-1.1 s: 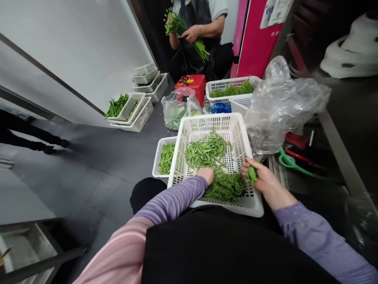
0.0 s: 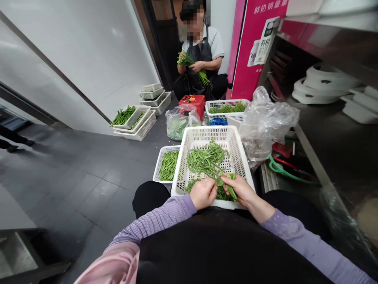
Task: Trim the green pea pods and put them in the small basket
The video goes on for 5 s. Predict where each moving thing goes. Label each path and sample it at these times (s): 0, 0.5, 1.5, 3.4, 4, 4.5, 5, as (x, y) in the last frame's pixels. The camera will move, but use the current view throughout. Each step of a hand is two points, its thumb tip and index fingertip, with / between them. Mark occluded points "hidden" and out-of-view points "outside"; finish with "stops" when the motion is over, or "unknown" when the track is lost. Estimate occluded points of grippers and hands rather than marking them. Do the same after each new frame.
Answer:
handful of green pea pods: (231, 188) (234, 195) (239, 166) hidden (243, 176) (239, 179) (237, 183)
left hand: (217, 189)/(218, 190) (206, 181)/(209, 175) (206, 167)/(204, 167) (223, 183)/(221, 188) (217, 174)/(216, 176) (215, 175)/(214, 175) (225, 182)/(223, 186)
right hand: (220, 178)/(219, 176) (222, 189)/(218, 188) (233, 158)/(233, 160) unknown

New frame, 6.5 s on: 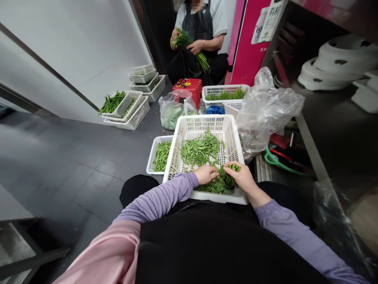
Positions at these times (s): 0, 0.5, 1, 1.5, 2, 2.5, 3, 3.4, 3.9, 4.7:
handful of green pea pods: (232, 172) (229, 189) (244, 162) (236, 157) (222, 166) (225, 166) (233, 170) (235, 171) (224, 168) (233, 162)
left hand: (219, 174)/(219, 179) (220, 191)/(212, 193) (204, 171)/(207, 169) (210, 168)/(207, 166) (213, 165)/(212, 165) (213, 163)/(211, 165) (204, 182)/(204, 174) (214, 168)/(205, 168) (217, 164)/(213, 167) (216, 166)/(217, 171)
right hand: (224, 168)/(224, 166) (221, 184)/(220, 186) (238, 151)/(239, 151) (229, 157)/(228, 155) (217, 167)/(216, 164) (219, 167)/(218, 164) (226, 161)/(226, 161) (230, 161)/(225, 166) (218, 167)/(217, 166) (231, 152)/(231, 154)

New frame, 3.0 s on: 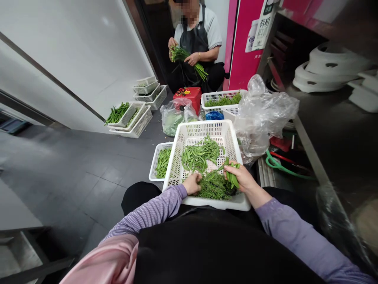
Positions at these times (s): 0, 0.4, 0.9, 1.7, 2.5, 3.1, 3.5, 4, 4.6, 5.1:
handful of green pea pods: (232, 175) (233, 176) (222, 173) (231, 167) (228, 164) (220, 178) (223, 178) (229, 177) (231, 175) (235, 168)
left hand: (204, 188)/(204, 180) (211, 174)/(202, 174) (215, 170)/(212, 172) (215, 171)/(217, 177) (205, 174)/(205, 178) (214, 178)/(213, 184) (210, 178)/(211, 185) (213, 180)/(213, 181) (207, 173)/(207, 179) (210, 180)/(209, 180)
right hand: (224, 167)/(224, 167) (227, 166)/(223, 171) (217, 173)/(216, 171) (229, 157)/(229, 159) (221, 166)/(222, 165) (217, 178)/(212, 177) (217, 179)/(214, 177) (221, 171)/(222, 169) (226, 163)/(227, 164) (228, 159)/(230, 161)

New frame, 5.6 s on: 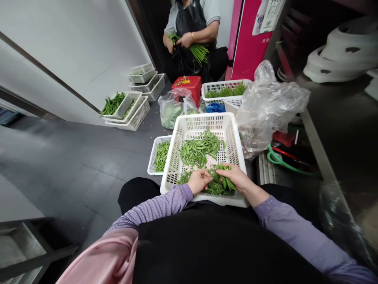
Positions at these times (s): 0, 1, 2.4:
handful of green pea pods: (226, 178) (228, 175) (167, 152)
left hand: (212, 178)/(212, 178) (202, 182)/(201, 185) (194, 193)/(195, 193)
right hand: (216, 171)/(217, 170) (219, 171)/(220, 169) (161, 147)/(161, 148)

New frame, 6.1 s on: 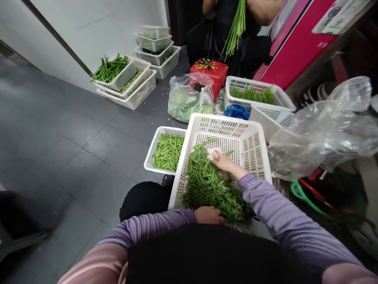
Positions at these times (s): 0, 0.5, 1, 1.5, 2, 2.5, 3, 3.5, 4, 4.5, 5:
small bunch of green pea pods: hidden hidden hidden (225, 192) (236, 227) (243, 201) (245, 193) (283, 187) (249, 191) (234, 196) (261, 194)
right hand: (214, 160)/(215, 150) (216, 177)/(214, 167) unknown

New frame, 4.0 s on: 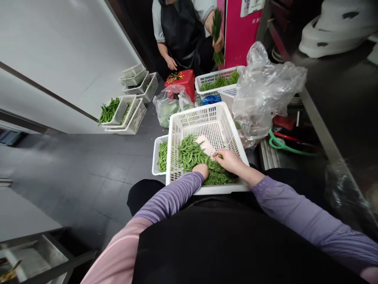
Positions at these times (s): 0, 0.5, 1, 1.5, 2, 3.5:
small bunch of green pea pods: (218, 156) (210, 164) (220, 153) (218, 154) (222, 153) (211, 161)
left hand: (208, 170)/(205, 170) (207, 169)/(206, 173) (200, 179)/(202, 176) (208, 165)/(210, 170) (206, 164)/(208, 167) (207, 161)/(205, 165)
right hand: (215, 157)/(213, 157) (210, 167)/(208, 167) (212, 154)/(213, 155) (213, 154)/(214, 156) (215, 151)/(219, 154) (211, 163)/(207, 162)

